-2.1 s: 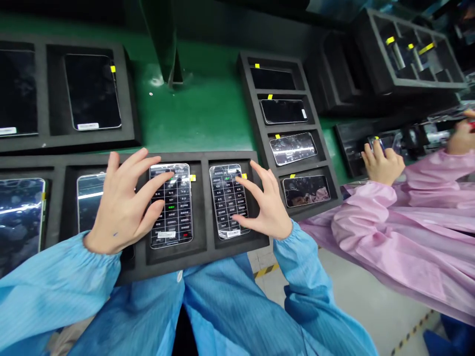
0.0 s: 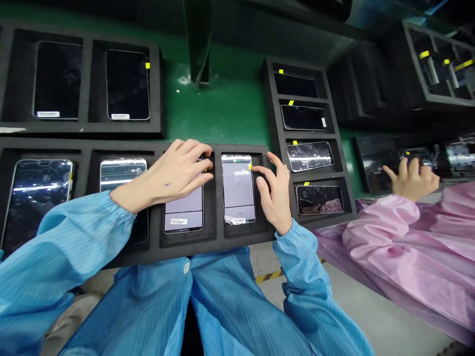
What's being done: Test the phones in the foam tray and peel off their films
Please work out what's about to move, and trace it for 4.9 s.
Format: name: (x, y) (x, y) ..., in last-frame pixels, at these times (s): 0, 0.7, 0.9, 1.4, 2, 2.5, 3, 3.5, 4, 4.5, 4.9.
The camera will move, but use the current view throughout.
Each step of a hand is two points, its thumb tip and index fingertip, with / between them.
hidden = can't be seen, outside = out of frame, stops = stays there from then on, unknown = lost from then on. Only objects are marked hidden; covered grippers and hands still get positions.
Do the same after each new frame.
left hand: (209, 175)/(208, 170) (209, 171)/(204, 172) (207, 168)/(205, 172) (210, 169)/(206, 174) (207, 179)/(204, 181) (206, 181)/(203, 184) (206, 187)/(204, 188) (145, 206)/(184, 167) (175, 225)/(184, 196) (180, 224)/(183, 187) (174, 222)/(180, 188)
right hand: (260, 177)/(252, 170) (261, 177)/(251, 169) (264, 177)/(251, 172) (259, 177)/(251, 174) (259, 183)/(251, 177) (263, 186)/(250, 180) (263, 189)/(251, 187) (262, 195)/(253, 185) (246, 203)/(240, 192) (240, 204)/(240, 182) (245, 201)/(245, 179)

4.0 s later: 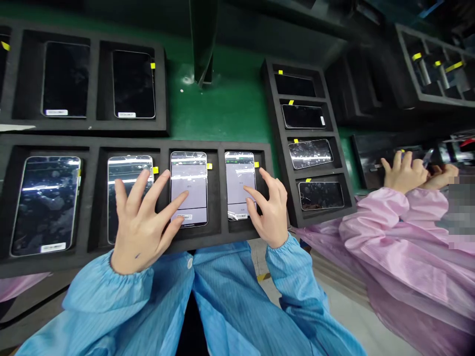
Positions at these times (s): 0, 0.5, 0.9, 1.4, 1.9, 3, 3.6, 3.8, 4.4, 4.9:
left hand: (181, 220)/(190, 191) (186, 218)/(188, 183) (180, 216)/(186, 183) (199, 187)/(204, 157) (187, 186)/(186, 154) (161, 260)/(176, 222) (168, 262)/(177, 223) (162, 264)/(173, 224) unknown
right hand: (249, 198)/(243, 187) (243, 200)/(243, 178) (247, 196)/(248, 175) (249, 179)/(251, 159) (263, 179)/(270, 156) (245, 227)/(230, 217) stops

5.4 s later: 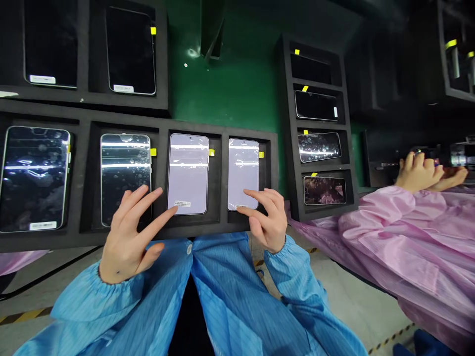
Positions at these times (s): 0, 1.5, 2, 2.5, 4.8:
smartphone with yellow tab: (189, 174) (192, 185) (187, 186) (183, 200) hidden
clear protective film: hidden hidden (180, 193) (165, 213) (142, 333)
left hand: (162, 246)/(175, 208) (176, 128)/(199, 134) (177, 111)/(199, 148) (124, 115)/(217, 168) unknown
right hand: (254, 213)/(238, 209) (197, 179)/(203, 183) (204, 215)/(206, 216) (207, 250)/(207, 253) (112, 269)/(139, 282)

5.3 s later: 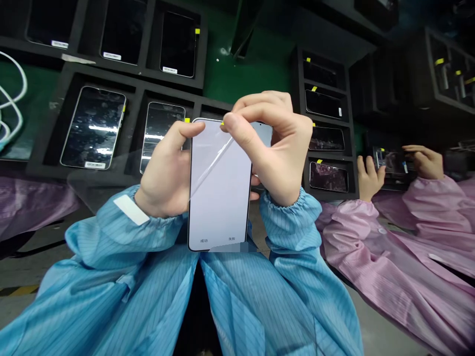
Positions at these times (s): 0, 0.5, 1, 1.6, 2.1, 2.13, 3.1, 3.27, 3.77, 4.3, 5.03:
smartphone with yellow tab: (220, 186) (221, 187) (218, 191) (210, 183) (218, 191) (218, 191) (212, 187) (211, 183) (203, 165) (197, 143) (207, 151)
smartphone with yellow tab: (262, 138) (262, 138) (262, 138) (262, 138) (262, 138) (262, 138) (262, 138) (262, 138) (262, 138) (262, 138) (260, 156)
clear protective film: (174, 173) (181, 140) (200, 131) (190, 118) (203, 121) (203, 122) (170, 115) (213, 180) (206, 161) (203, 138) hidden
left hand: (201, 122)/(255, 137) (197, 113)/(242, 128) (196, 119)/(245, 132) (183, 112)/(243, 130) (204, 124)/(231, 121) (205, 126)/(232, 122) (199, 119)/(245, 142) (197, 117)/(242, 144) (172, 96)/(230, 124) (189, 84)/(223, 115) (216, 132)/(208, 113)
right hand: (223, 113)/(220, 133) (238, 115)/(222, 122) (240, 130)/(223, 121) (218, 198)/(215, 122) (207, 176)/(221, 110) (209, 173)/(222, 111) (315, 139)/(243, 136) (332, 143)/(260, 172) (201, 212)/(245, 145) (270, 170)/(276, 148) (275, 151)/(278, 135)

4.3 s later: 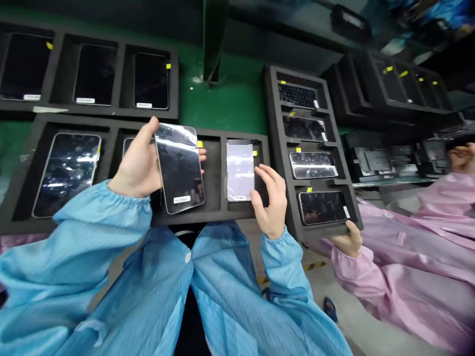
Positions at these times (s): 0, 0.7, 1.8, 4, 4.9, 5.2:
smartphone with yellow tab: (240, 172) (243, 175) (206, 192) (217, 215) (210, 210) (211, 207)
clear protective film: hidden hidden hidden (203, 232) (140, 220) (136, 220)
left hand: (157, 122)/(198, 143) (190, 162)/(183, 142) (180, 180)/(231, 191) (193, 206)/(239, 222) (183, 201)/(235, 211) (185, 200)/(219, 191)
right hand: (251, 191)/(254, 169) (255, 169)/(257, 152) (228, 171)/(219, 177) (188, 198)/(197, 196) (203, 206)/(198, 158) (174, 251)/(177, 163)

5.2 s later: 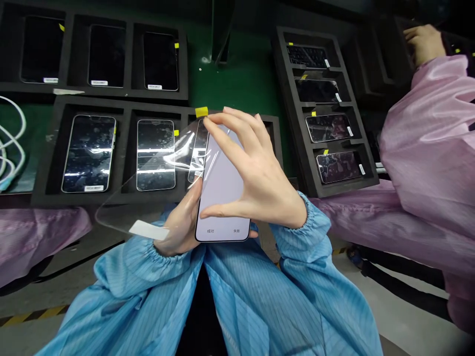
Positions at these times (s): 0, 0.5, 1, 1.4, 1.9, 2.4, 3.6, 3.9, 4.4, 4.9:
smartphone with yellow tab: (224, 184) (221, 183) (221, 182) (222, 179) (221, 182) (224, 179) (215, 173) (215, 166) (244, 152) (249, 153)
clear protective film: (160, 183) (179, 186) (168, 180) (181, 166) (187, 184) (139, 152) (216, 171) (215, 164) (247, 149) hidden
left hand: (201, 174)/(232, 168) (194, 171)/(220, 168) (195, 172)/(245, 181) (192, 169)/(242, 177) (198, 167)/(218, 161) (194, 170)/(245, 181) (192, 163)/(239, 173) (190, 155)/(228, 161) (240, 141)/(252, 139) unknown
right hand: (194, 215)/(195, 131) (183, 215)/(185, 134) (227, 147)/(203, 118) (212, 192)/(206, 125) (181, 220)/(188, 131) (224, 162)/(217, 106) (302, 183)/(253, 156) (212, 235)/(204, 209) (283, 186)/(268, 162) (266, 185)/(251, 180)

